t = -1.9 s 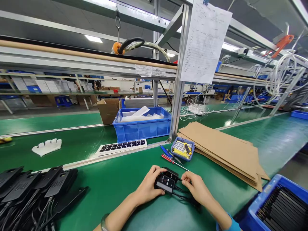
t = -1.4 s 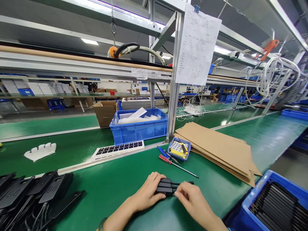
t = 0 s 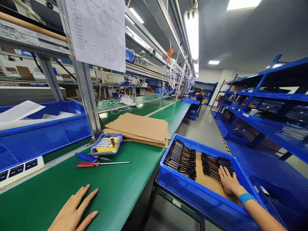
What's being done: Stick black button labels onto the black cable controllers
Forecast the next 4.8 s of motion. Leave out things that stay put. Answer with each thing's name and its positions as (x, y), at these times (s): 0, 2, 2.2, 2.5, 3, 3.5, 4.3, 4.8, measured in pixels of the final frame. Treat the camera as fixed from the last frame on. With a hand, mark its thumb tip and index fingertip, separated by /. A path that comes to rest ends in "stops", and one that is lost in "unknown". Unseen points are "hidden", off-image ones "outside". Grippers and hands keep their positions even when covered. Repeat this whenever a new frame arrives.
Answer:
white sheet of button labels: (17, 172) outside outside hidden hidden outside outside outside
right hand: (220, 183)/(216, 170) outside outside outside outside outside outside outside

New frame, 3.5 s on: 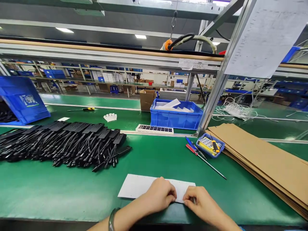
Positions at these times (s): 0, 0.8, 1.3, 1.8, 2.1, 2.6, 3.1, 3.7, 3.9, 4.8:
white sheet of button labels: (155, 187) (156, 179) (155, 178) (165, 183) (164, 184) (162, 184) (164, 182) (164, 181) (164, 181) (160, 181)
left hand: (172, 199)/(177, 201) (173, 189)/(173, 190) (181, 187)/(180, 189) (166, 195)/(164, 193) (164, 192)/(165, 193) (155, 190)/(155, 192) (147, 188)/(146, 188) (135, 191)/(136, 191) (134, 188)/(135, 189) (147, 184)/(146, 183)
right hand: (187, 201)/(184, 207) (187, 191)/(187, 197) (188, 185)/(188, 192) (189, 185)/(193, 192) (177, 190)/(177, 194) (171, 188)/(172, 193) (161, 187)/(161, 192) (159, 188)/(159, 191) (158, 188)/(160, 192) (167, 179)/(167, 184)

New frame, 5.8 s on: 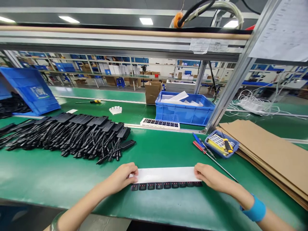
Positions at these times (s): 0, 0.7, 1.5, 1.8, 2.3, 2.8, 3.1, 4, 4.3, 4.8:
white sheet of button labels: (166, 177) (168, 160) (163, 136) stops
black cable controller: (127, 144) (127, 144) (130, 139) (159, 150) (169, 158) (171, 159) (171, 159) (168, 160) (166, 158) (177, 151)
black button label: hidden (199, 165) (189, 144) (174, 145) (170, 156) (171, 157) (170, 158) (168, 158) (166, 156) (177, 150)
black button label: hidden (190, 162) (177, 135) stops
black button label: hidden (182, 160) (172, 135) stops
black button label: hidden (175, 159) (168, 135) stops
black button label: hidden (168, 157) (163, 136) stops
left hand: (134, 178)/(134, 180) (145, 157)/(145, 150) (130, 146)/(131, 139) (166, 153)/(160, 150) (172, 164)/(171, 155) (173, 165)/(174, 156) (173, 165)/(174, 155) (164, 151)/(169, 155) (167, 154)/(168, 154) (164, 151)/(163, 143)
right hand: (198, 175)/(200, 179) (202, 158)/(201, 160) (196, 143)/(196, 143) (182, 141)/(181, 141) (173, 149)/(175, 150) (171, 150)/(174, 152) (171, 151)/(174, 152) (163, 172)/(167, 147) (168, 156)/(165, 148) (179, 157)/(178, 144)

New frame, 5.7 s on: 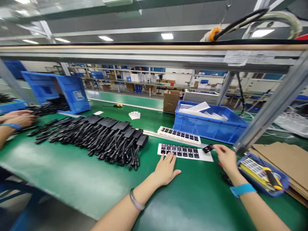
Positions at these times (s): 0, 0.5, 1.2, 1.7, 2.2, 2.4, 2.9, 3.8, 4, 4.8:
black cable controller: (222, 179) (235, 184) stops
black cable controller: (142, 141) (144, 138) (194, 180) (196, 181) (197, 182) (197, 182) (191, 177) (233, 187) stops
black button label: (207, 149) (204, 165) (198, 178) (198, 181) (198, 182) (197, 182) (190, 176) hidden hidden (234, 190)
black button label: (196, 153) (196, 153) (196, 153) (196, 153) (196, 153) (196, 153) (196, 153) (196, 153) (196, 152) (200, 168)
left hand: (181, 171)/(178, 156) (145, 145)/(141, 136) (200, 194)/(195, 176) (203, 192)/(198, 178) (205, 193)/(199, 179) (202, 188)/(198, 179) (194, 174)/(192, 172) (178, 168)/(176, 156) (178, 168)/(175, 156) (149, 145)/(147, 137)
right hand: (214, 144)/(214, 147) (211, 163)/(210, 162) (200, 170)/(199, 172) (198, 172)/(197, 173) (199, 172)/(198, 170) (197, 173)/(197, 167) (194, 176)/(189, 163) (201, 150)/(199, 148) (194, 144)/(196, 144) (207, 166)/(207, 166)

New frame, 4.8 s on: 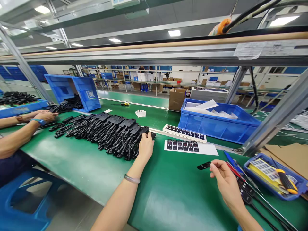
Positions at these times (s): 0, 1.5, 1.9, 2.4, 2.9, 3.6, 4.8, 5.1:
black cable controller: (151, 136) (201, 181) (201, 182) (195, 173) (195, 175) (237, 195) stops
black cable controller: hidden (144, 131) (144, 131) (144, 131) (144, 131) (144, 131) (158, 139) (177, 152)
black button label: (204, 166) (203, 176) (204, 178) (196, 170) (197, 171) (237, 191) stops
black button label: (196, 147) (196, 147) (196, 147) (196, 147) (196, 147) (196, 147) (202, 164) (207, 163)
left hand: (153, 141)/(152, 134) (207, 193)/(203, 180) (207, 195)/(204, 181) (193, 168)/(197, 171) (195, 170)/(197, 170) (182, 164)/(180, 153) (157, 144)/(157, 136) (182, 156)/(179, 152)
right hand: (212, 165)/(211, 164) (203, 171)/(202, 172) (203, 171)/(203, 170) (189, 187)/(192, 164) (195, 176)/(194, 161) (213, 161)/(209, 156) (210, 165)/(211, 166) (217, 166)/(216, 166)

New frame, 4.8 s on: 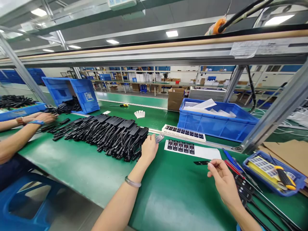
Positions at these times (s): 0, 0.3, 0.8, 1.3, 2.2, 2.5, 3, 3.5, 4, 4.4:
black cable controller: (157, 139) (176, 151) (199, 177) (200, 177) (199, 179) (194, 173) (196, 173) (220, 188) (225, 196) (225, 196)
black button label: (201, 162) (206, 162) (202, 174) (202, 175) (200, 179) (194, 173) (196, 171) (211, 183) (225, 195) (225, 195)
black button label: (192, 149) (192, 149) (192, 149) (192, 149) (192, 149) (192, 149) (192, 149) (192, 149) (192, 149) (212, 156)
left hand: (156, 144)/(156, 136) (181, 155)/(178, 151) (202, 192)/(201, 175) (205, 189)/(202, 177) (203, 186)/(200, 177) (192, 168)/(196, 171) (193, 167)/(197, 169) (182, 163)/(181, 153) (183, 164)/(180, 153) (157, 156)/(159, 151)
right hand: (209, 164)/(210, 164) (216, 164)/(214, 164) (204, 167)/(204, 170) (202, 168)/(203, 172) (199, 170)/(203, 165) (190, 183)/(191, 163) (193, 176)/(192, 158) (221, 188)/(208, 174) (194, 141)/(196, 144) (218, 152)/(218, 156)

